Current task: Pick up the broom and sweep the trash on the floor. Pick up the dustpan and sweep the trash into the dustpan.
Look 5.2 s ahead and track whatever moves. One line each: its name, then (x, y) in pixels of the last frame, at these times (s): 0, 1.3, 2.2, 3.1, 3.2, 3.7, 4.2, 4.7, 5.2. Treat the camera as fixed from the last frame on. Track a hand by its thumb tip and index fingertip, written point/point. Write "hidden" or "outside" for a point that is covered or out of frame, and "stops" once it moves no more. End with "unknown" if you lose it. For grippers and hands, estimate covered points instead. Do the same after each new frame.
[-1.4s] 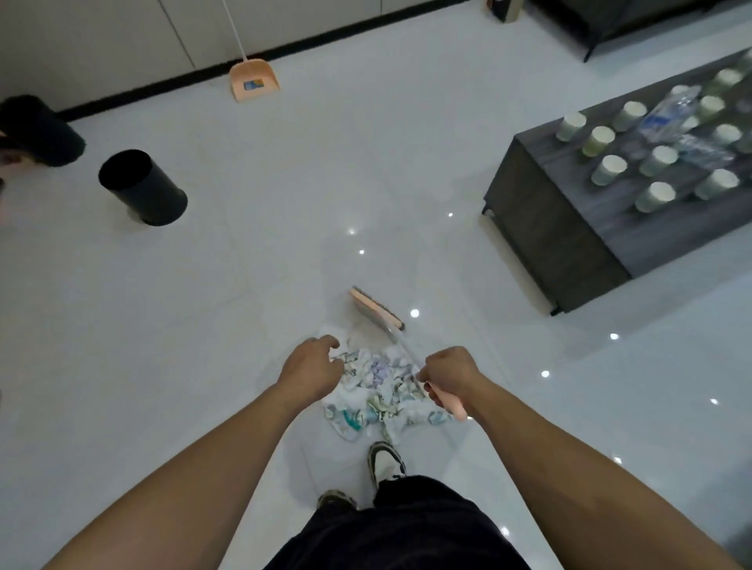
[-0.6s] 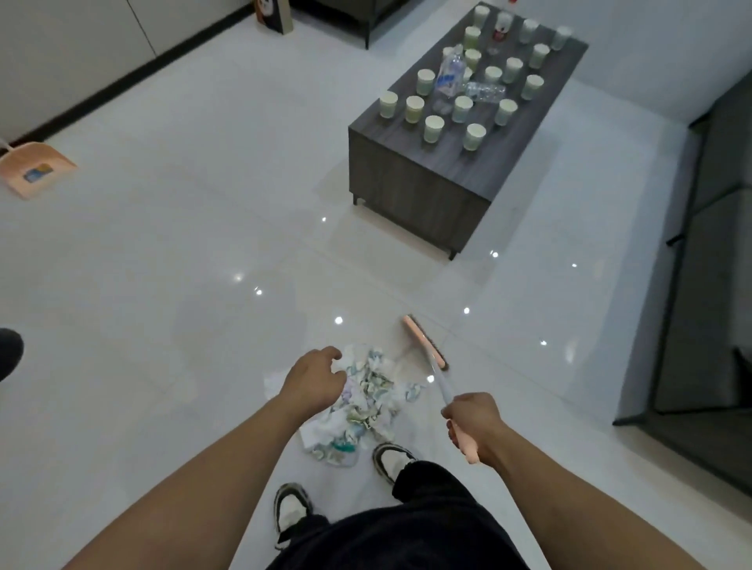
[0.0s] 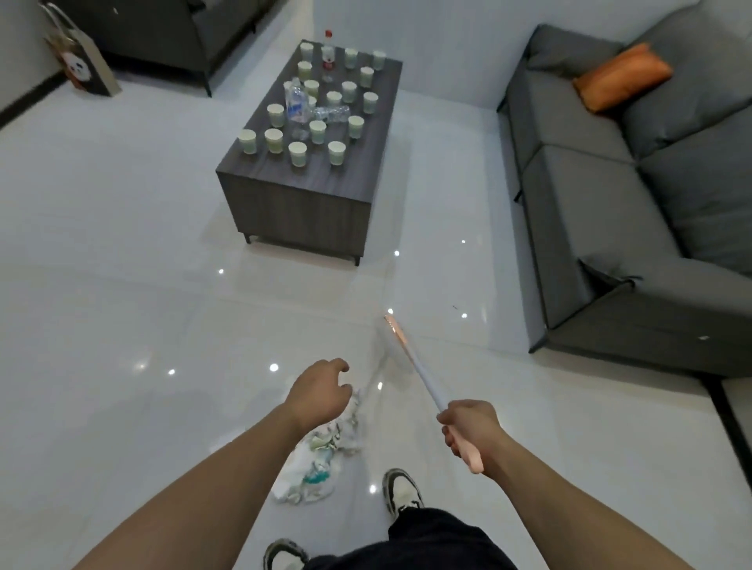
peach broom with white pole: (423, 376) outside outside outside outside outside outside outside outside
left hand: (346, 382)/(344, 363) outside outside outside outside outside outside outside outside
right hand: (442, 425)/(441, 421) outside outside outside outside outside outside outside outside

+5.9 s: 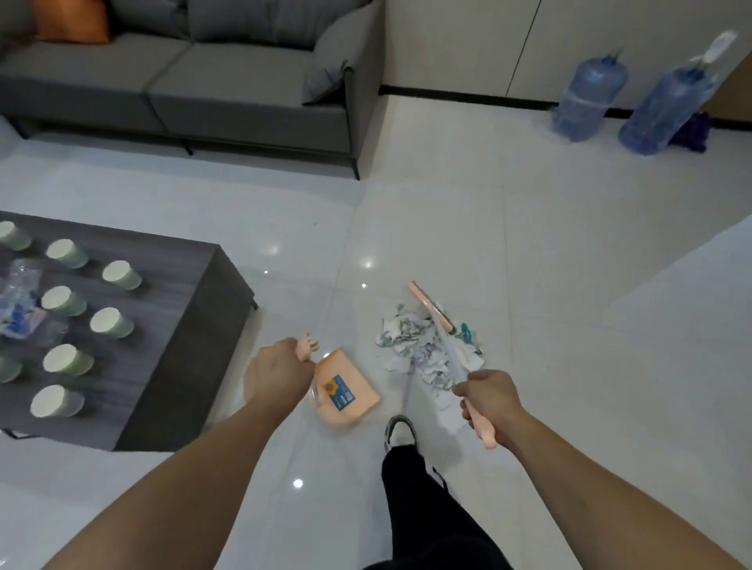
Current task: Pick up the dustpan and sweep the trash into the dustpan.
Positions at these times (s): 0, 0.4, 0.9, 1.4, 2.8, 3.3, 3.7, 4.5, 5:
peach broom with white pole: (447, 347) (447, 272) (432, 303) (400, 330) (395, 279) (413, 346) (436, 450) (534, 394) (511, 417)
peach long-handled dustpan: (338, 388) (348, 308) (350, 288) (339, 300) (325, 311) (333, 359) (316, 474) (380, 487) (431, 418)
pile of crumpled paper trash: (425, 350) (425, 350) (427, 356) (426, 370) (401, 384) (413, 378) (417, 385) (429, 394) (414, 401)
left hand: (302, 357)/(298, 360) (320, 278)/(313, 280) (339, 257)/(334, 258) (319, 269)/(315, 271) (284, 309)/(277, 312) (289, 361)/(280, 365) (257, 478)/(247, 487) (336, 502)/(329, 517) (418, 413)/(409, 419)
right hand: (457, 395)/(463, 390) (453, 304)/(458, 300) (456, 335)/(455, 334) (432, 370)/(429, 357) (414, 300)/(417, 298) (460, 377)/(450, 372) (495, 484)/(489, 483) (559, 431)/(562, 439) (564, 477)/(554, 453)

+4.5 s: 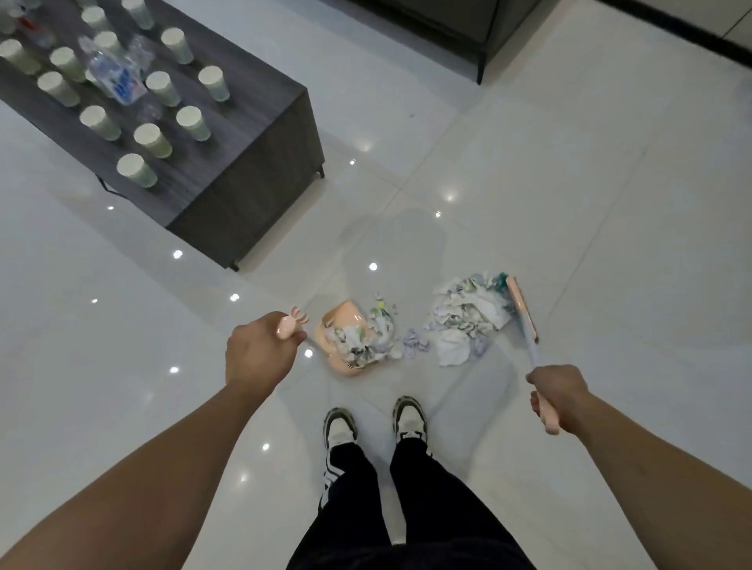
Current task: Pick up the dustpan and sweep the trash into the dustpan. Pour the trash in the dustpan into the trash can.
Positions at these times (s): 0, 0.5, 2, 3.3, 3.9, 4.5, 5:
peach broom with white pole: (530, 343) (495, 353) (348, 422) outside outside outside outside
peach long-handled dustpan: (341, 337) (415, 309) (289, 350) outside outside outside outside
pile of crumpled paper trash: (441, 323) (444, 313) (313, 362) outside outside outside outside
left hand: (299, 327)/(289, 335) (404, 297)/(394, 299) (280, 300)/(274, 297) outside unknown
right hand: (534, 385)/(533, 392) (513, 421)/(518, 402) (322, 511)/(344, 485) outside outside outside outside

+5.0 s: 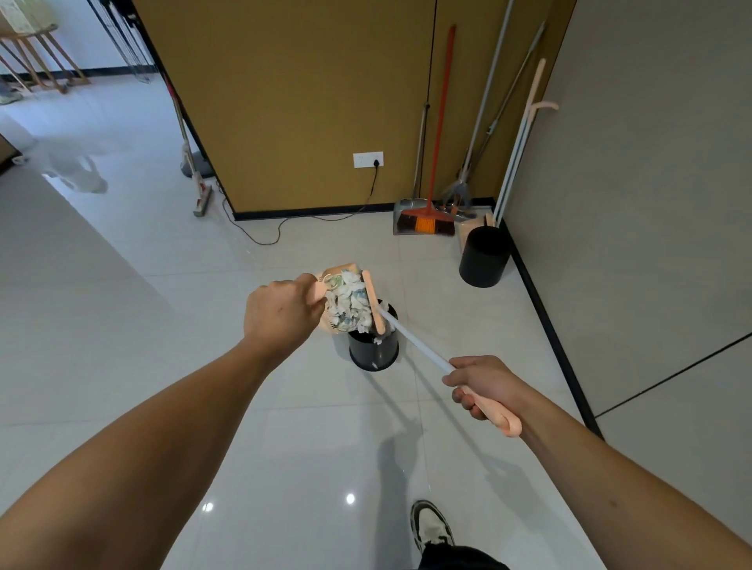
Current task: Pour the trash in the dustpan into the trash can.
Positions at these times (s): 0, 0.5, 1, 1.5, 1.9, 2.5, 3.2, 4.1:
peach broom with white pole: (414, 341) (433, 335) (431, 340) (433, 338) (414, 335) (336, 357) (342, 364) (301, 249)
peach long-handled dustpan: (336, 299) (350, 284) (352, 280) (357, 278) (337, 276) (220, 352) (242, 352) (203, 252)
pile of crumpled paper trash: (349, 303) (369, 302) (374, 314) (376, 329) stops
left hand: (318, 296)/(305, 294) (334, 305)/(324, 306) (332, 329)/(330, 320) (336, 332)/(336, 323) (316, 327)/(313, 319) (185, 328)/(178, 333) (189, 338)/(179, 349) (174, 240)/(168, 246)
right hand: (447, 380)/(449, 363) (458, 374)/(463, 356) (455, 379)/(458, 358) (458, 386)/(462, 361) (442, 383)/(444, 366) (372, 400)/(376, 380) (349, 395)/(347, 398) (302, 274)/(301, 275)

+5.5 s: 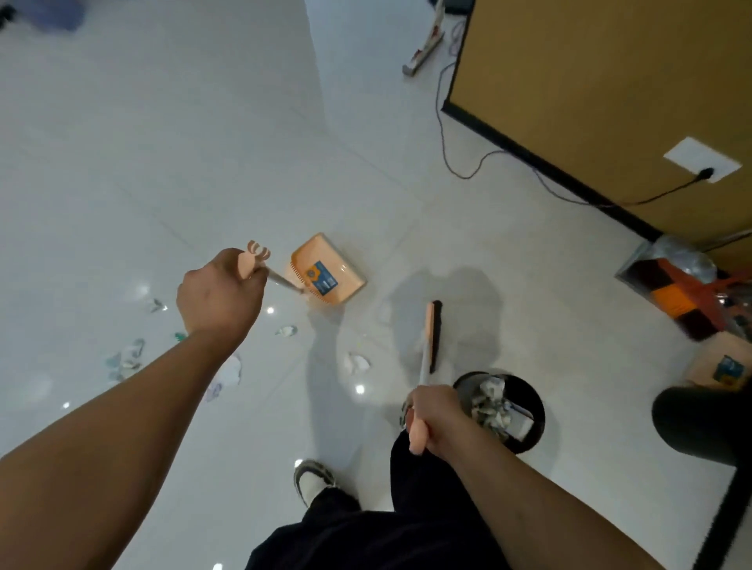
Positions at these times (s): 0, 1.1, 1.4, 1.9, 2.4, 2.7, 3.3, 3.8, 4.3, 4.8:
peach broom with white pole: (427, 358) (72, 450) outside outside outside outside outside outside (72, 382) (58, 350)
peach long-handled dustpan: (320, 273) outside outside outside outside outside outside outside (18, 507) (75, 486)
left hand: (256, 265)/(247, 272) outside outside outside outside outside outside outside outside (57, 556)/(69, 563)
right hand: (418, 407)/(410, 403) (82, 472)/(76, 468) outside outside outside outside outside outside (92, 331)/(91, 343) (90, 323)/(93, 322)

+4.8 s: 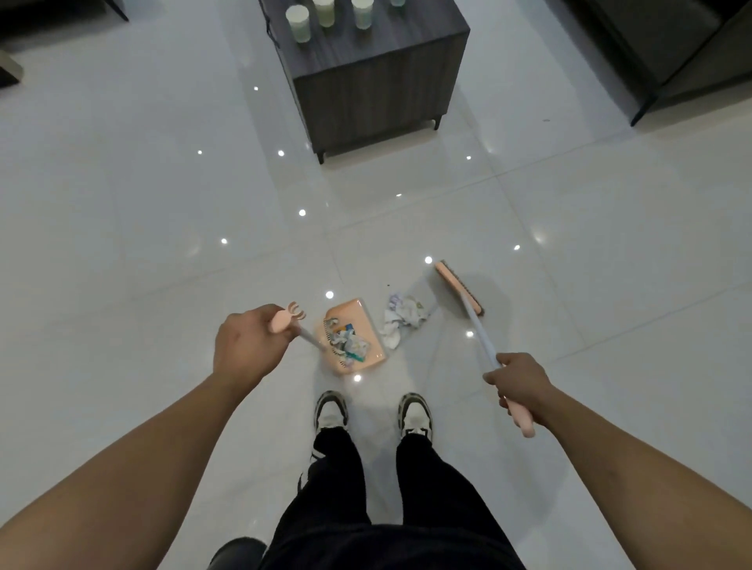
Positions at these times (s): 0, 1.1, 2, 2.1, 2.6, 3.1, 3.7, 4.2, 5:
peach broom with white pole: (481, 333) (398, 334) (273, 384) (260, 397) (262, 356) (227, 406) (256, 373) (247, 391) (223, 414)
peach long-handled dustpan: (344, 338) (291, 371) (194, 390) (190, 394) (180, 415) (177, 424) (178, 454) (179, 476) (163, 508)
left hand: (297, 323)/(288, 324) (218, 356)/(213, 356) (130, 390)/(125, 393) (127, 393)/(122, 398) (91, 433)/(90, 440) (97, 454)/(96, 463) (101, 511)/(97, 519) (106, 530)/(108, 538) (88, 569)/outside
right hand: (493, 379)/(496, 368) (424, 371)/(431, 352) (293, 432)/(307, 399) (291, 438)/(306, 407) (295, 400)/(301, 377) (289, 427)/(279, 420) (289, 394)/(292, 369) (290, 410)/(294, 381) (268, 436)/(271, 402)

